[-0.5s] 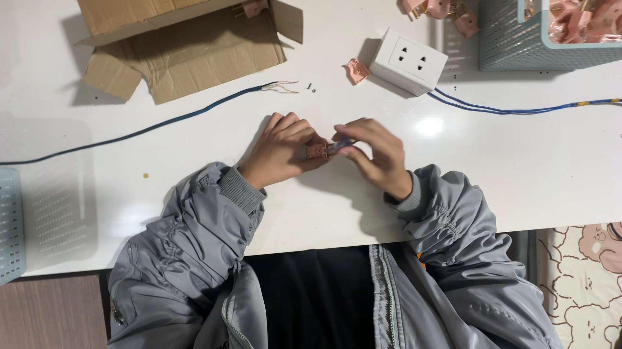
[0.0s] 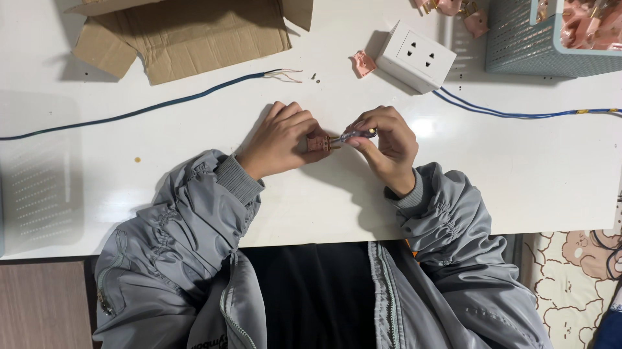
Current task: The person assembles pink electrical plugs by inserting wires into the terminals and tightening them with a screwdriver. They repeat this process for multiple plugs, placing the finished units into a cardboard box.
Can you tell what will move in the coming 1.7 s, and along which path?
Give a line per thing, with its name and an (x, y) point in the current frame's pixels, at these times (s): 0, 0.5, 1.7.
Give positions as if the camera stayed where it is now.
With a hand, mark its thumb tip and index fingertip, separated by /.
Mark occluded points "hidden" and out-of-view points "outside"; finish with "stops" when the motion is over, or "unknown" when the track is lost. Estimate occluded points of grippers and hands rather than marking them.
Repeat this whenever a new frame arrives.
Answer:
small translucent screwdriver: (354, 137) (350, 140) (337, 146)
right hand: (351, 138)/(360, 130) (346, 140)/(355, 133) (338, 148)/(333, 128)

